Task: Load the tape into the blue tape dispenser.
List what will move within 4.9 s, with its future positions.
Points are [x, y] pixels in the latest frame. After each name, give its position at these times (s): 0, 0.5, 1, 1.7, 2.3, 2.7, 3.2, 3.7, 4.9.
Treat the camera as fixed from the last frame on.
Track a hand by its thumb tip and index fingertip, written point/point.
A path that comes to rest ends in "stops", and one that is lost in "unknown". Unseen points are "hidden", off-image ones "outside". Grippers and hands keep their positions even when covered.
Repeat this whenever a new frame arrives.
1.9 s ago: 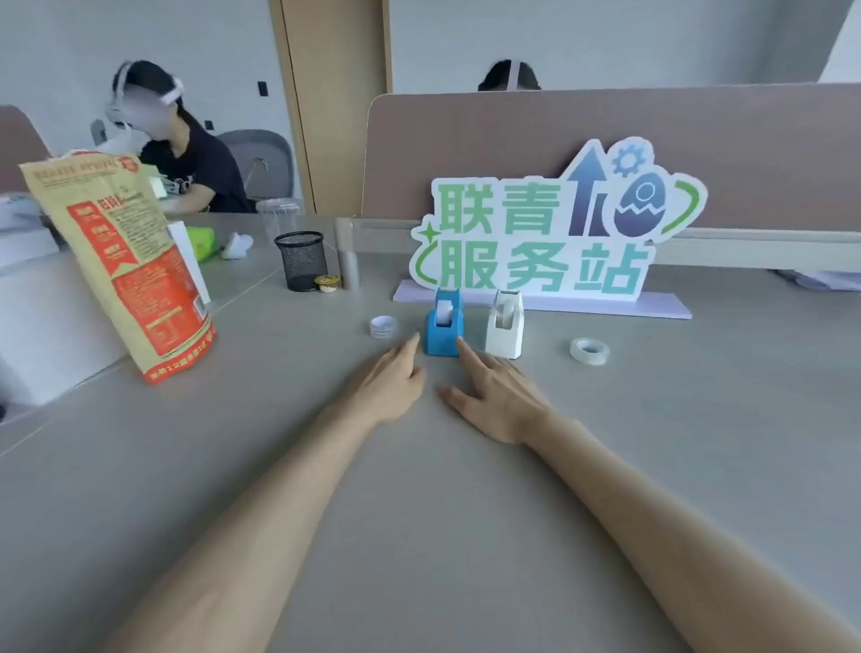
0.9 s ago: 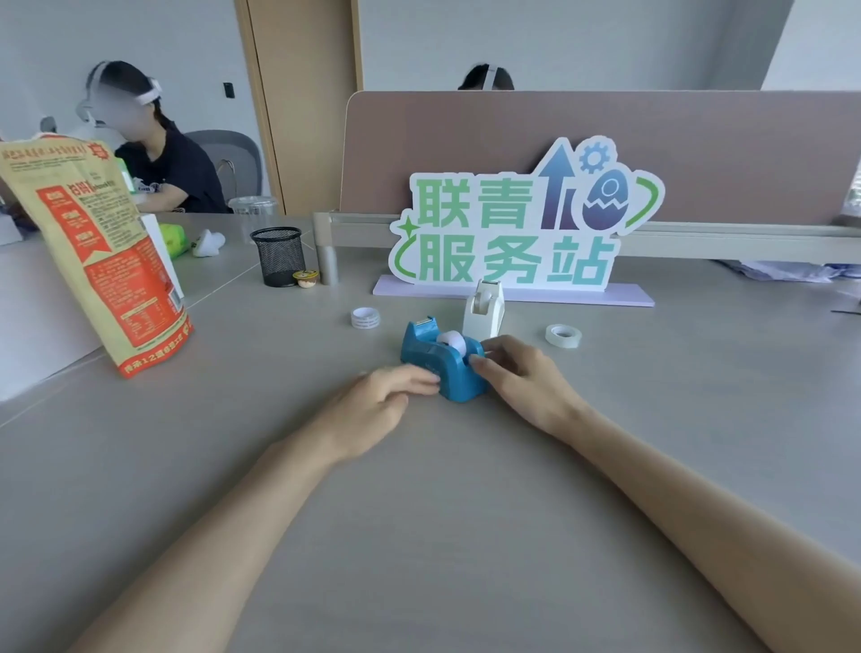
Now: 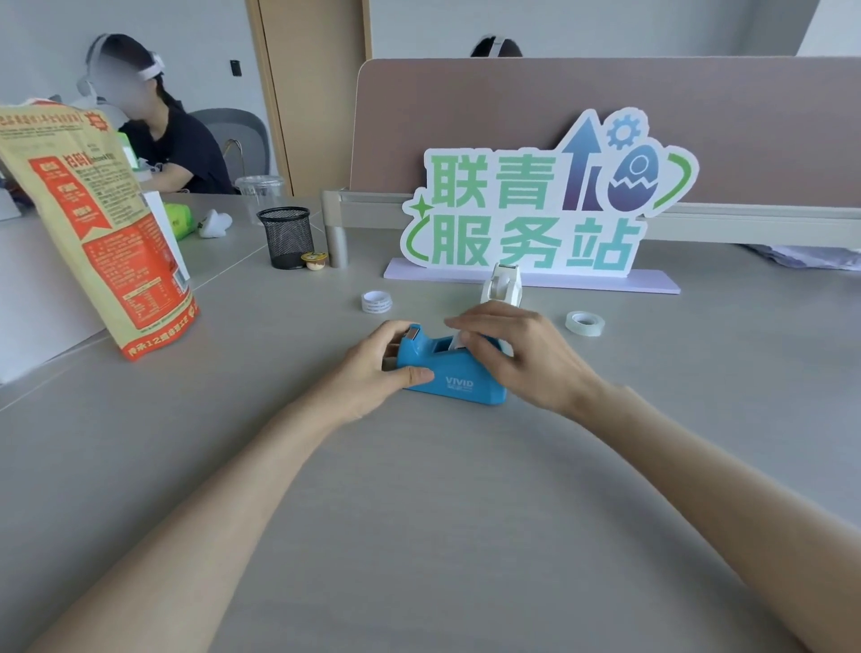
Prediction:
blue tape dispenser: [452, 370] [452, 372] [451, 371] [446, 338] [453, 333] stops
thin pale lavender tape roll: [461, 342] hidden hidden [464, 369] [483, 360] [484, 363] [488, 360] [481, 376] hidden
clear tape roll with printed core: [375, 302] [375, 302] [375, 302] [375, 302] [375, 302] [375, 302] [375, 302] [375, 302] [384, 344]
small white plastic spindle: hidden hidden hidden [462, 371] [480, 362] [473, 369] [464, 373] [428, 382] [426, 384]
left hand: [430, 372]/[427, 330] [427, 369]/[423, 330] [428, 368]/[423, 329] [431, 348]/[415, 339] [480, 373]/[461, 360] [488, 375]/[460, 366] [470, 374]/[462, 371] [426, 390]/[436, 381] [382, 343]/[375, 360]
right hand: [466, 334]/[448, 325] [472, 333]/[456, 344] [478, 334]/[454, 345] [479, 361]/[465, 356] [492, 352]/[486, 349] [482, 360]/[486, 351] [484, 362]/[490, 339] [482, 385]/[473, 371] [429, 384]/[427, 365]

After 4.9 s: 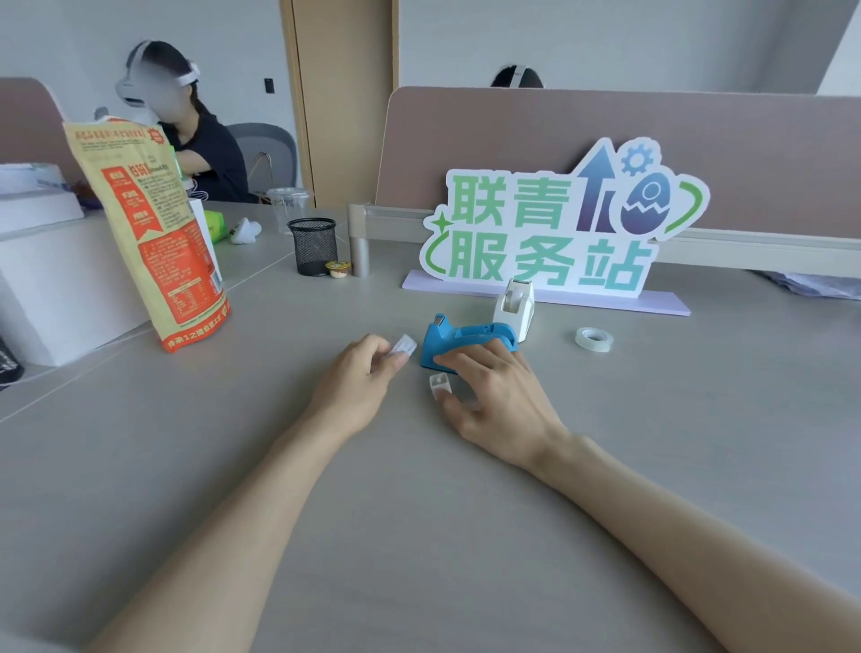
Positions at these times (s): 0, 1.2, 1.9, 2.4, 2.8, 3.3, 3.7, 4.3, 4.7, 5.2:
clear tape roll with printed core: [402, 347] [478, 342] [484, 344] [489, 345] [495, 353] [495, 356] [488, 353] [495, 317] [490, 321] [491, 322]
small white plastic spindle: [440, 386] [490, 349] [491, 351] [492, 349] [492, 360] [494, 361] [487, 360] [494, 323] [490, 325] [490, 329]
left hand: [401, 347]/[393, 362] [473, 348]/[479, 347] [476, 352]/[485, 348] [478, 349]/[487, 343] [474, 349]/[471, 338] [477, 348]/[478, 352] [459, 342]/[465, 346] [462, 309]/[462, 312] [463, 312]/[461, 314] [465, 321]/[465, 323]
right hand: [443, 387]/[441, 369] [488, 363]/[496, 350] [483, 362]/[501, 351] [495, 354]/[503, 320] [492, 361]/[500, 347] [489, 367]/[495, 352] [488, 361]/[486, 338] [513, 326]/[502, 296] [502, 323]/[492, 303] [512, 325]/[490, 305]

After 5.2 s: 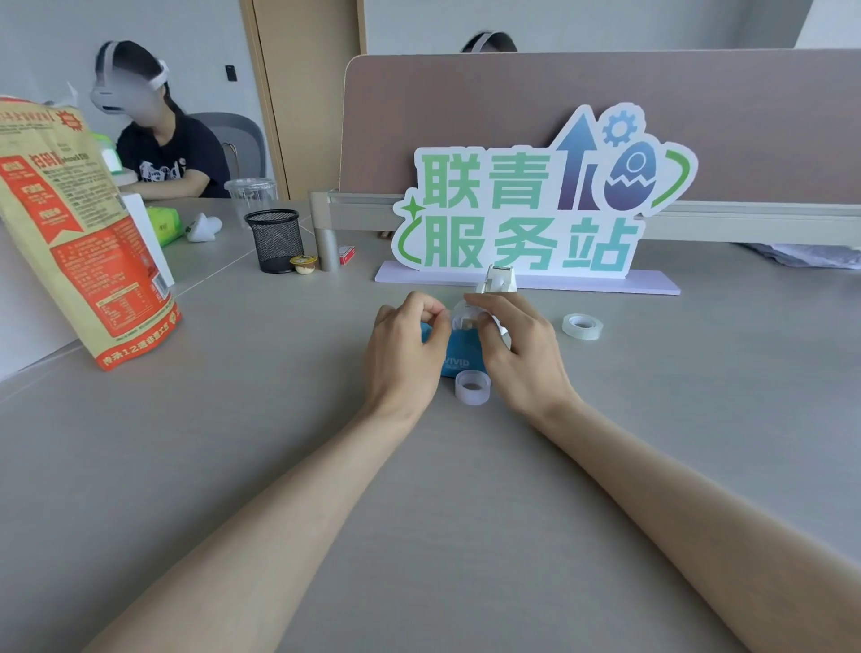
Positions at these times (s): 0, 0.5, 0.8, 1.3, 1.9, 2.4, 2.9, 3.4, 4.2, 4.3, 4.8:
blue tape dispenser: [461, 350] [461, 350] [461, 350] [461, 350] [461, 350] [461, 350] [461, 350] [461, 350] [461, 350] [461, 350] [428, 347]
left hand: [440, 316]/[441, 318] [437, 316]/[437, 319] [436, 317]/[437, 319] [433, 315]/[435, 318] [421, 305]/[423, 309] [376, 299]/[385, 304] [372, 305]/[372, 306] [372, 314]/[386, 308] [372, 331]/[390, 336] [373, 343]/[389, 345] [407, 354]/[377, 364]
right hand: [492, 318]/[467, 297] [505, 324]/[469, 303] [505, 333]/[466, 315] [508, 339]/[467, 313] [484, 328]/[463, 302] [477, 335]/[459, 308] [474, 336]/[457, 308] [473, 336]/[454, 312] [475, 338]/[456, 314] [473, 337]/[454, 313] [470, 350]/[467, 304]

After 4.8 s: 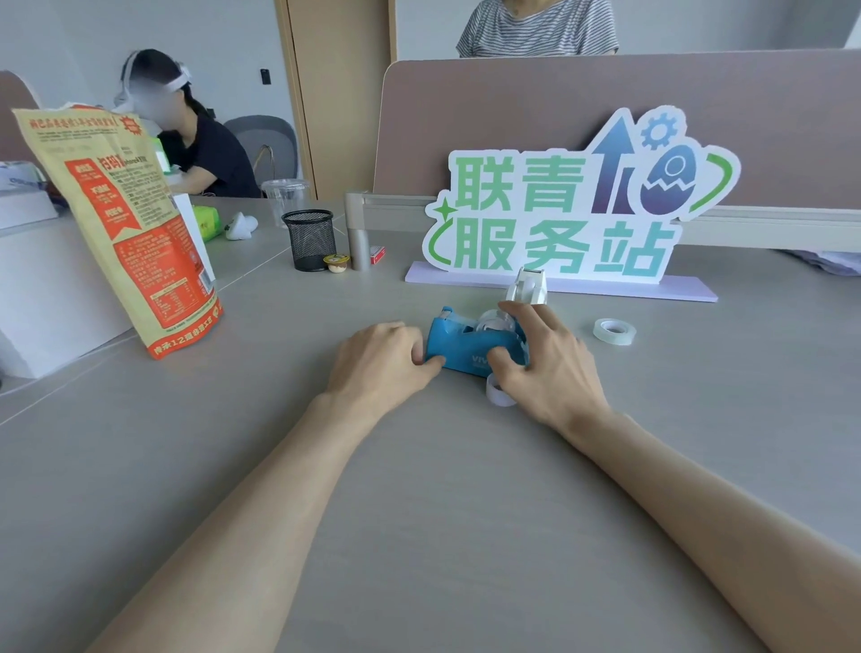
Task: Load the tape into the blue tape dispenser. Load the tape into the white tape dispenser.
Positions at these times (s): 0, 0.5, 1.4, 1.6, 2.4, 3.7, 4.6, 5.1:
blue tape dispenser: [472, 346] [464, 341] [464, 315] [464, 303] [473, 302] stops
white tape dispenser: [527, 288] [527, 288] [527, 288] [527, 288] [527, 288] [528, 306] [542, 387] [538, 393]
thin pale lavender tape roll: [499, 392] [499, 392] [499, 392] [499, 392] [498, 393] [424, 308] stops
clear tape roll with printed core: [495, 322] [471, 319] [461, 294] [461, 285] [470, 283] stops
thin translucent white tape roll: hidden hidden [527, 292] [527, 292] [527, 292] [528, 293] [560, 362] [567, 364]
left hand: [440, 353]/[410, 362] [434, 334]/[433, 345] [462, 340]/[442, 336] [456, 321]/[432, 324] [496, 405]/[483, 396] [432, 349]/[433, 348] [537, 405]/[510, 357] [547, 409]/[526, 334]
right hand: [503, 351]/[500, 306] [501, 351]/[490, 298] [459, 378]/[478, 321] [461, 378]/[479, 324] [503, 419]/[519, 365] [518, 338]/[535, 308] [560, 412]/[565, 339] [543, 404]/[525, 371]

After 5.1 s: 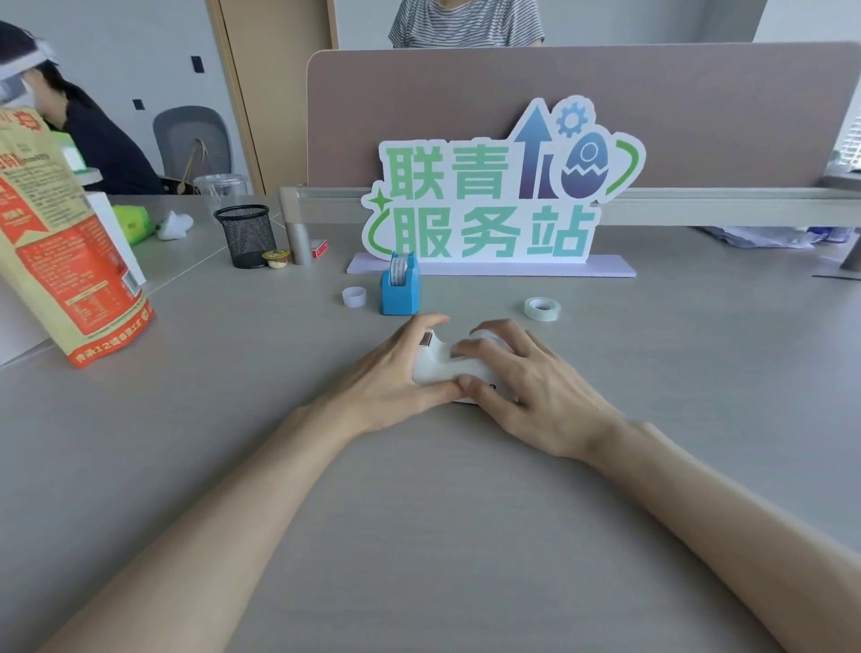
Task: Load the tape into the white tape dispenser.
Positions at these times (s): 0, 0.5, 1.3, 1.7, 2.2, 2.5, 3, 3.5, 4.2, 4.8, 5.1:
white tape dispenser: [455, 368] [453, 371] [462, 361] [441, 339] [459, 345] stops
small white plastic spindle: hidden hidden [496, 333] [464, 363] [465, 353] [458, 339] [454, 332] [468, 342] [472, 348] [478, 348] [498, 327]
thin translucent white tape roll: [484, 339] [489, 334] [498, 326] [467, 363] [481, 352] [484, 351] [474, 387] stops
thick pale greenish tape roll: [542, 308] [542, 308] [542, 308] [542, 308] [542, 308] [542, 308] [542, 308] [542, 308] [535, 320] [536, 356] [524, 328]
left hand: [471, 383]/[452, 315] [469, 383]/[452, 336] [462, 368]/[441, 309] [441, 344]/[416, 296] [474, 358]/[463, 344] [458, 343]/[453, 332] [449, 340]/[452, 321] [470, 353]/[466, 336] [471, 358]/[469, 337] [476, 357]/[478, 336] [495, 340]/[498, 315]
right hand: [463, 378]/[449, 349] [473, 367]/[459, 348] [513, 314]/[508, 307] [479, 356]/[485, 339] [482, 349]/[488, 335] [477, 354]/[484, 352] [475, 391]/[468, 394] [523, 330]/[527, 307] [512, 341]/[536, 320] [524, 353]/[536, 364] [539, 314]/[513, 321]

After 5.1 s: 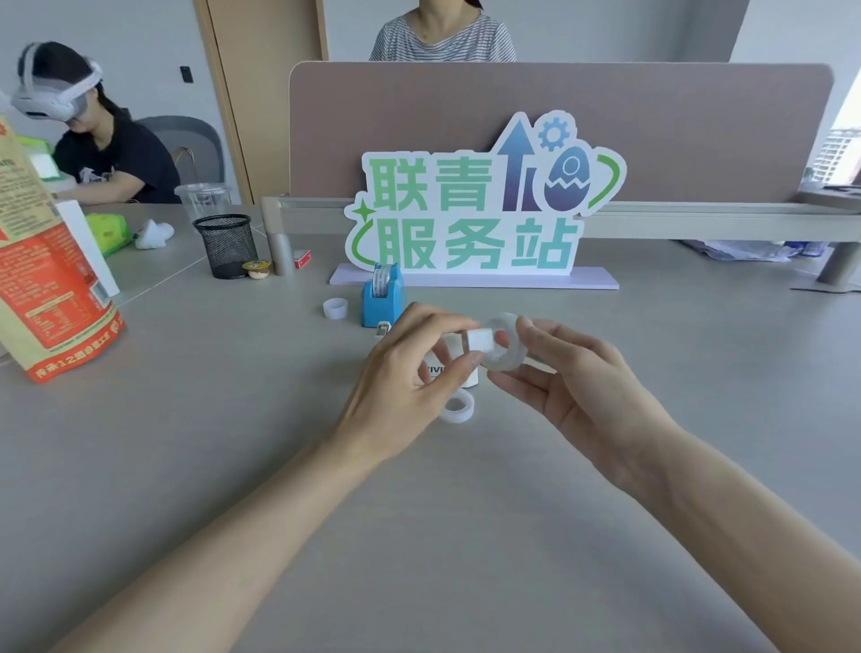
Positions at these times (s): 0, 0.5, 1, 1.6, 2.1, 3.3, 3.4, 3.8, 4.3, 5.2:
small white plastic spindle: [478, 341] [482, 344] [483, 349] [480, 351] [472, 344] [491, 352] [490, 355] [493, 357] [490, 362] [503, 330]
thick pale greenish tape roll: [503, 342] [498, 351] [497, 352] [490, 354] [483, 350] [489, 351] [489, 353] [492, 354] [490, 361] [497, 336]
left hand: [474, 354]/[477, 329] [483, 354]/[485, 324] [484, 358]/[484, 331] [479, 358]/[478, 331] [468, 351]/[471, 333] [486, 362]/[479, 356] [486, 365]/[477, 360] [488, 362]/[481, 358] [488, 366]/[482, 361] [478, 345]/[465, 332]
right hand: [519, 327]/[493, 334] [512, 331]/[487, 342] [509, 334]/[487, 340] [503, 348]/[477, 350] [498, 374]/[462, 350] [495, 363]/[486, 356] [494, 363]/[487, 357] [495, 358]/[489, 351] [494, 363]/[488, 360] [513, 331]/[497, 349]

